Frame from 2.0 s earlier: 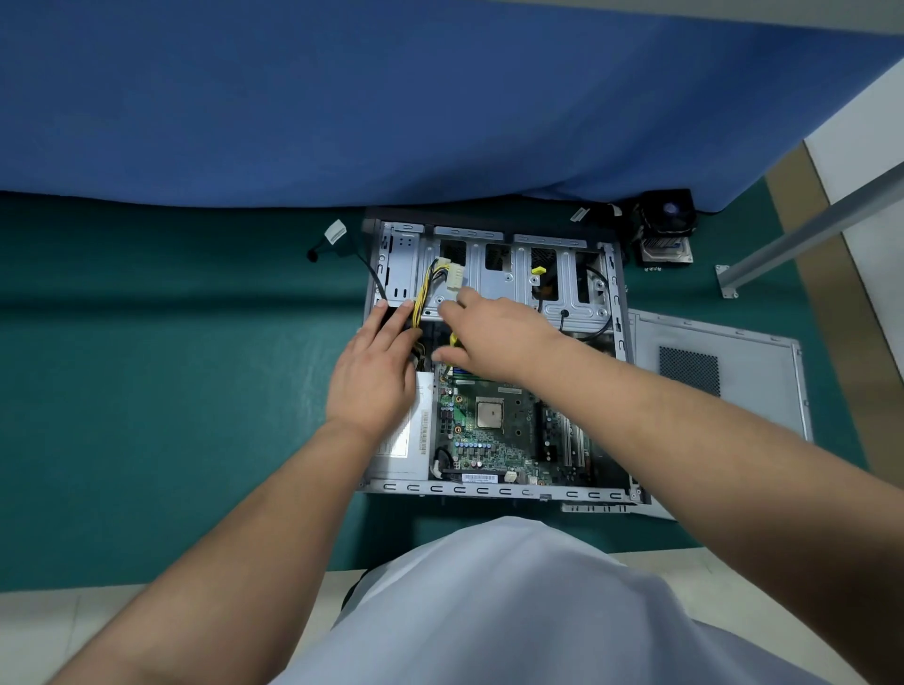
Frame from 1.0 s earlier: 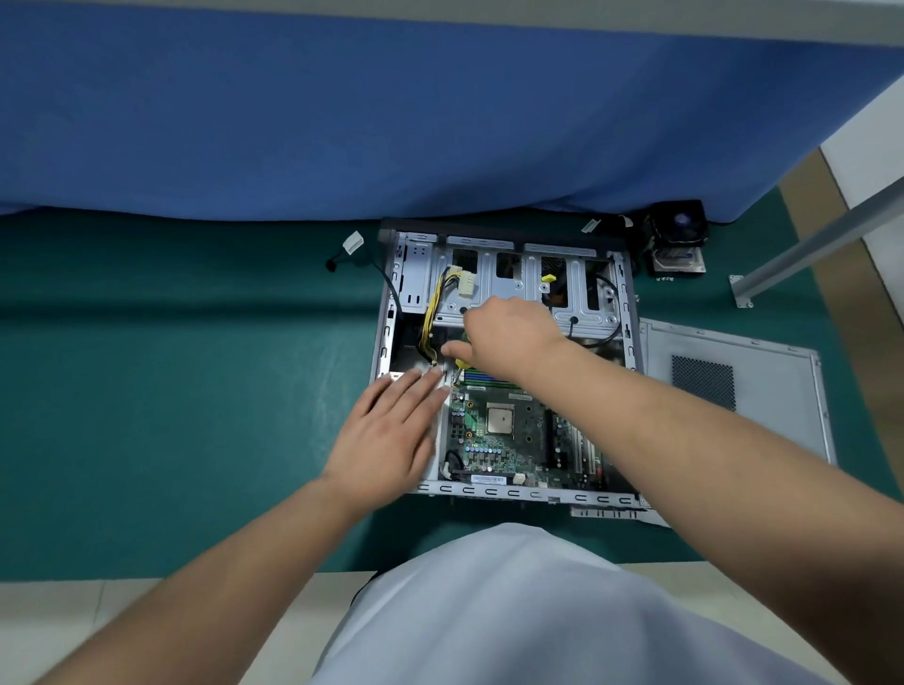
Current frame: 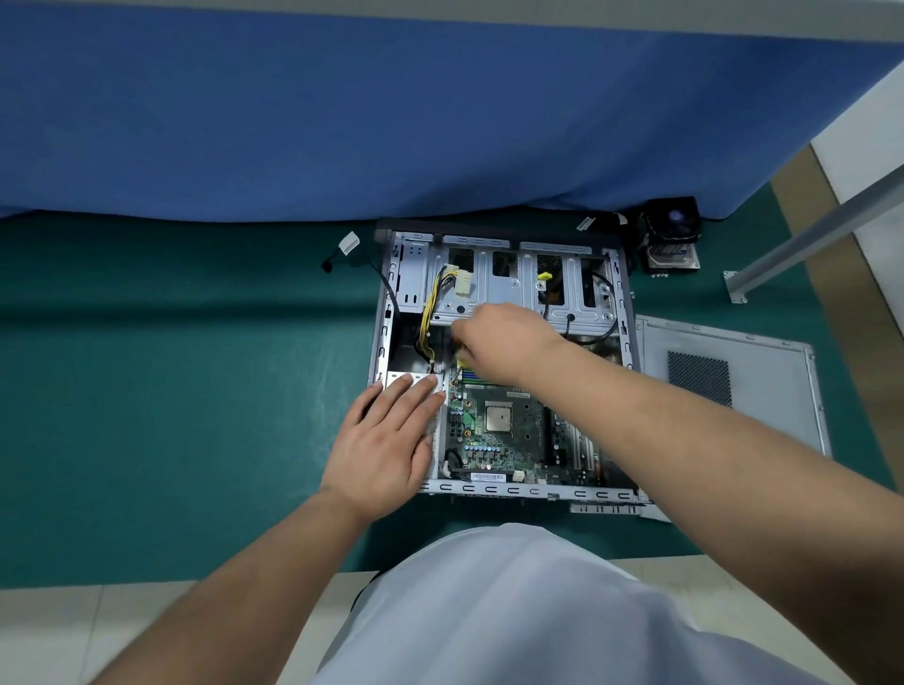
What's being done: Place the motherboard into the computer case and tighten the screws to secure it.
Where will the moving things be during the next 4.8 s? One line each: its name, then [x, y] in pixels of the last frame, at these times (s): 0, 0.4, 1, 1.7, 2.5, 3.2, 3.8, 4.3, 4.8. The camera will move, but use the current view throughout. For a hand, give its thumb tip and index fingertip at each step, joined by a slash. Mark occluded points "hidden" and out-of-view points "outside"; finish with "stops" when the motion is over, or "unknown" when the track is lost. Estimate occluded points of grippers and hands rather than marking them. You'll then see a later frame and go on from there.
green and yellow screwdriver: [462, 356] [462, 358] [459, 354] [459, 355] [463, 357] [477, 342] [603, 348] [692, 304] [649, 288]
left hand: [420, 433]/[432, 391] [419, 433]/[433, 392] [419, 433]/[433, 392] [419, 433]/[433, 391] [419, 434]/[433, 392] [421, 433]/[436, 395] [603, 300]/[618, 320] [580, 275]/[574, 238] [567, 281]/[568, 242]
right hand: [458, 340]/[473, 337] [446, 340]/[476, 334] [455, 342]/[467, 334] [457, 348]/[462, 342] [441, 340]/[482, 335] [469, 319]/[504, 321] [610, 376]/[618, 368] [666, 317]/[664, 321] [642, 297]/[645, 303]

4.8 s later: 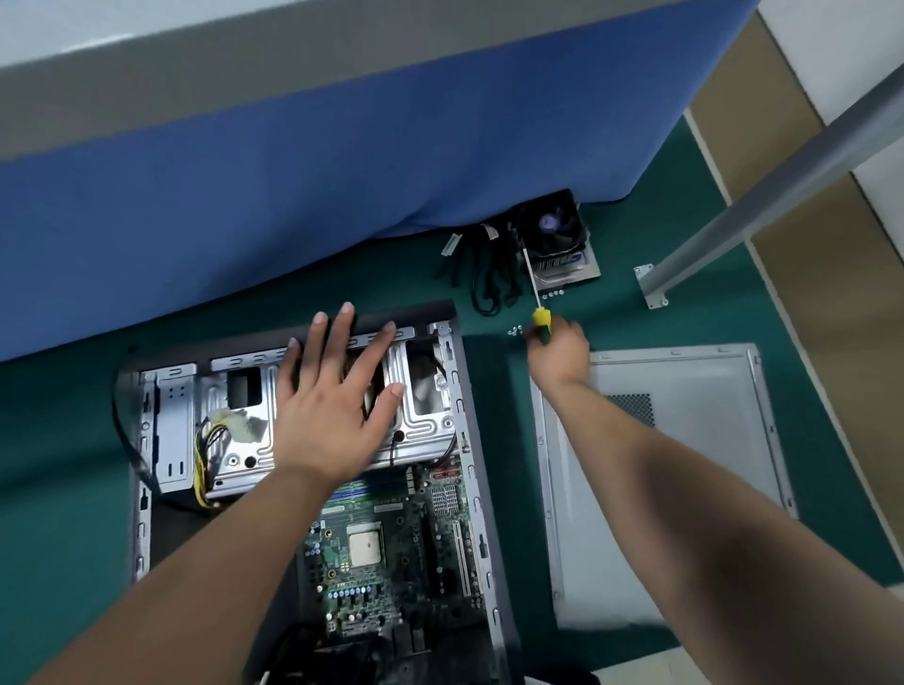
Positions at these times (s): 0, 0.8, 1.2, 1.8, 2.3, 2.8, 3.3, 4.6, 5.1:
green and yellow screwdriver: [541, 315] [532, 317] [526, 317] [534, 318] [548, 380] [416, 535] [335, 568] [329, 552] [348, 541]
small silver screw: hidden hidden hidden hidden hidden [357, 572] [271, 550] [206, 521] [202, 544]
left hand: [390, 380]/[381, 326] [390, 382]/[380, 326] [389, 381]/[380, 325] [389, 381]/[381, 326] [392, 393]/[391, 346] [345, 582]/[353, 578] [245, 554]/[247, 547] [207, 538]/[230, 502] [226, 546]/[260, 532]
right hand: [533, 331]/[542, 332] [528, 336]/[536, 323] [525, 336]/[527, 322] [530, 333]/[534, 329] [510, 403]/[509, 402] [351, 578]/[365, 567] [305, 609]/[318, 593] [377, 561]/[393, 519] [400, 547]/[420, 509]

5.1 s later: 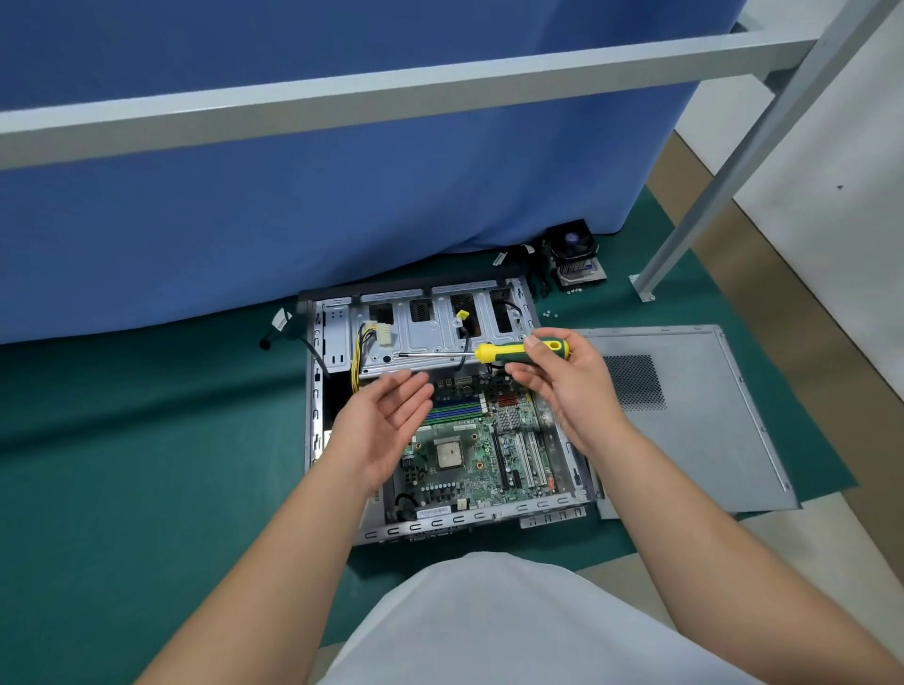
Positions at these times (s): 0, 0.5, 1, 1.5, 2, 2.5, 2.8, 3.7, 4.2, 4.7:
green and yellow screwdriver: [489, 353] [497, 407] [476, 437] [445, 456] [432, 464] [420, 469] [408, 481] [396, 488] stops
small silver screw: [400, 354] [429, 446] [418, 484] [403, 491] hidden hidden hidden hidden hidden hidden
short black fan cable: [404, 497] [403, 486] [408, 489] [413, 474] [414, 480] [415, 477] [412, 465] hidden hidden hidden
left hand: [396, 380]/[413, 379] [425, 504]/[418, 498] [397, 465]/[387, 464] [405, 413]/[396, 412] [402, 411]/[392, 412] [403, 411]/[392, 413] [404, 411]/[393, 411] [412, 509]/[406, 473] [410, 510]/[406, 475] [403, 517]/[407, 467]
right hand: [527, 340]/[531, 334] [520, 384]/[528, 375] [493, 411]/[500, 400] [448, 447]/[452, 426] [434, 462]/[432, 433] [414, 478]/[411, 446] [405, 493]/[389, 456] [386, 508]/[379, 470] [386, 508]/[386, 461] [378, 496]/[381, 461]

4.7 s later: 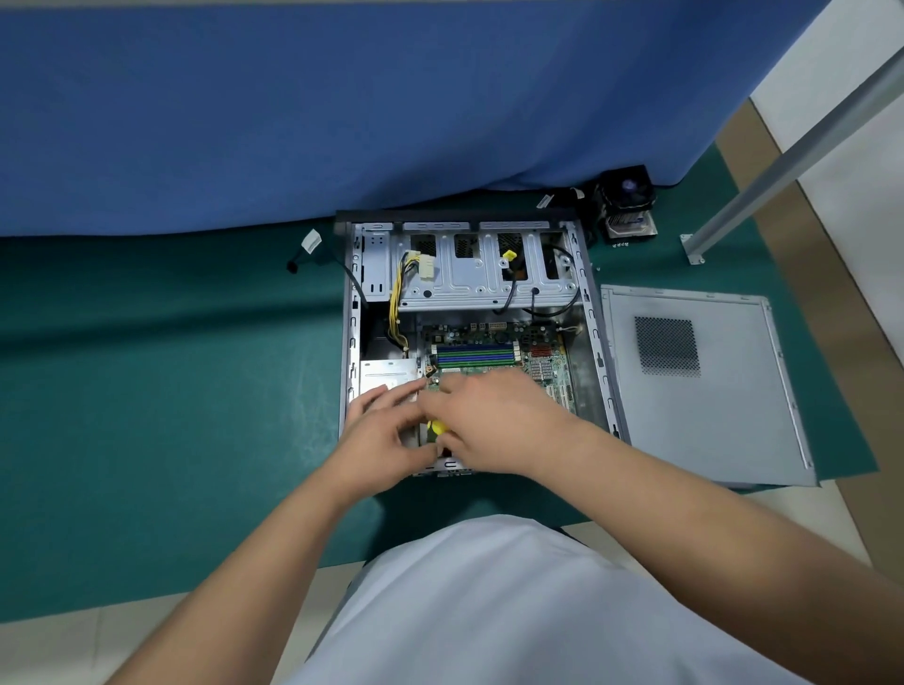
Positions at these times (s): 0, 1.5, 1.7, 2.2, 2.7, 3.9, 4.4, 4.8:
green and yellow screwdriver: [439, 427] [437, 429] [440, 430] [545, 339] [637, 283] [625, 246] [625, 270] [597, 308]
small silver screw: hidden hidden hidden hidden hidden hidden [588, 296] [557, 343]
left hand: [441, 454]/[446, 406] [446, 453]/[444, 403] [450, 454]/[447, 404] [495, 335]/[506, 334] [560, 248]/[566, 199] [509, 258]/[503, 221] [583, 285]/[583, 278] [560, 341]/[562, 339]
right hand: [423, 430]/[424, 396] [431, 435]/[426, 404] [431, 441]/[434, 398] [591, 351]/[605, 338] [621, 307]/[628, 316] [611, 264]/[611, 268] [590, 301]/[592, 299] [550, 346]/[561, 343]

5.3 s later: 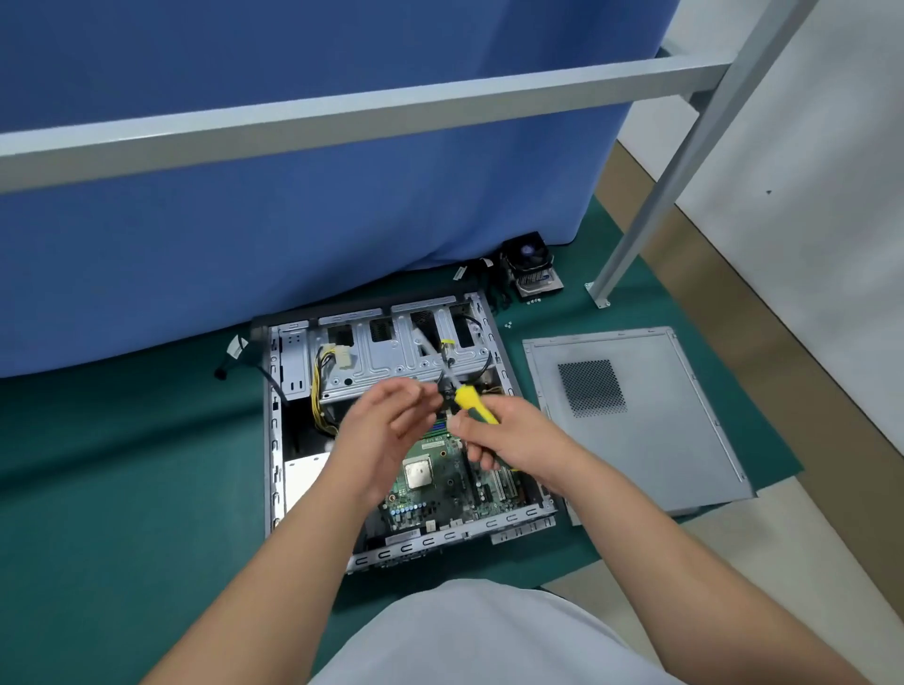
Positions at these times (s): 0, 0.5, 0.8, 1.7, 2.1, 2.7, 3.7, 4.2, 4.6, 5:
green and yellow screwdriver: [468, 398] [470, 382] [468, 380] [462, 386] [467, 382] [505, 400] [508, 474] [508, 496] [498, 499] [490, 502]
small silver screw: [414, 400] [376, 387] [376, 382] [377, 397] [381, 383] [447, 426] [486, 506] hidden hidden hidden
left hand: [420, 391]/[420, 390] [375, 387]/[382, 379] [379, 384]/[388, 374] [383, 401]/[393, 394] [384, 388]/[398, 385] [369, 440]/[359, 400] [362, 447]/[353, 408] [360, 449]/[354, 412] [361, 449]/[356, 414] [362, 451]/[362, 425]
right hand: [449, 423]/[455, 430] [510, 385]/[509, 361] [511, 380]/[511, 360] [500, 391]/[501, 367] [508, 382]/[511, 361] [532, 390]/[535, 370] [511, 480]/[497, 455] [502, 510]/[494, 486] [484, 510]/[471, 483] [473, 516]/[481, 493]

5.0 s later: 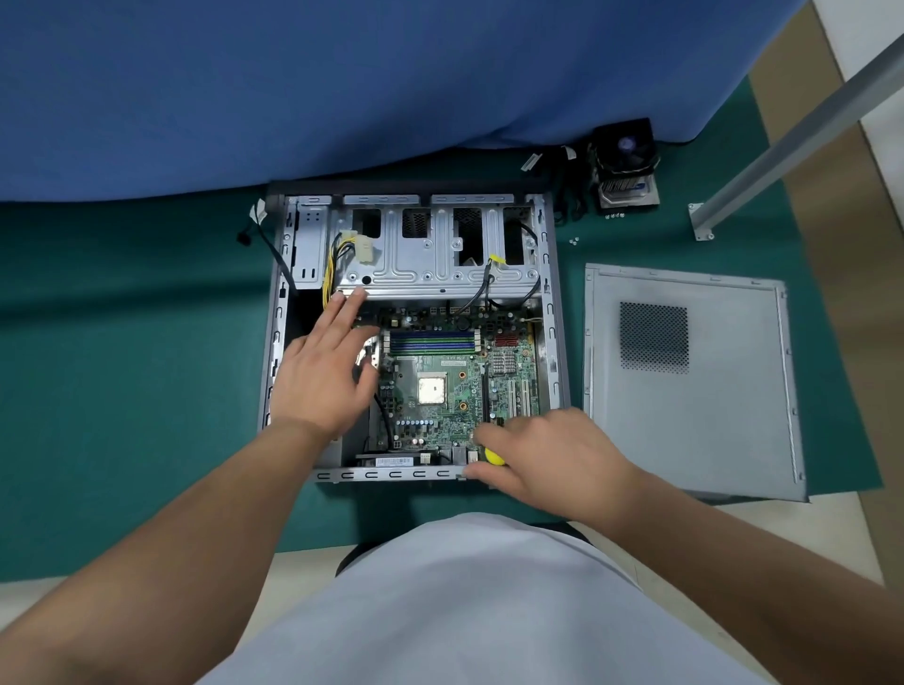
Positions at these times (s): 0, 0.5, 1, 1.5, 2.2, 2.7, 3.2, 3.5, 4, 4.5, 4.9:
green and yellow screwdriver: [494, 453] [495, 448] [489, 455] [488, 456] [478, 459] [483, 455] [488, 451] [481, 450] [512, 442] [500, 443] [509, 443]
left hand: [370, 362]/[375, 331] [368, 362]/[373, 351] [368, 362]/[373, 353] [367, 362]/[373, 354] [366, 362]/[372, 352] [367, 362]/[373, 351] [367, 362]/[373, 351] [367, 363]/[373, 353] [366, 363]/[370, 355] [366, 363]/[370, 359] [372, 363]/[382, 337]
right hand: [471, 466]/[487, 439] [465, 461]/[468, 427] [476, 467]/[451, 434] [476, 461]/[458, 441] [466, 473]/[437, 433] [466, 464]/[453, 441] [460, 463]/[478, 433] [465, 463]/[468, 440] [483, 442]/[512, 432] [484, 441]/[502, 438] [489, 438]/[505, 432]

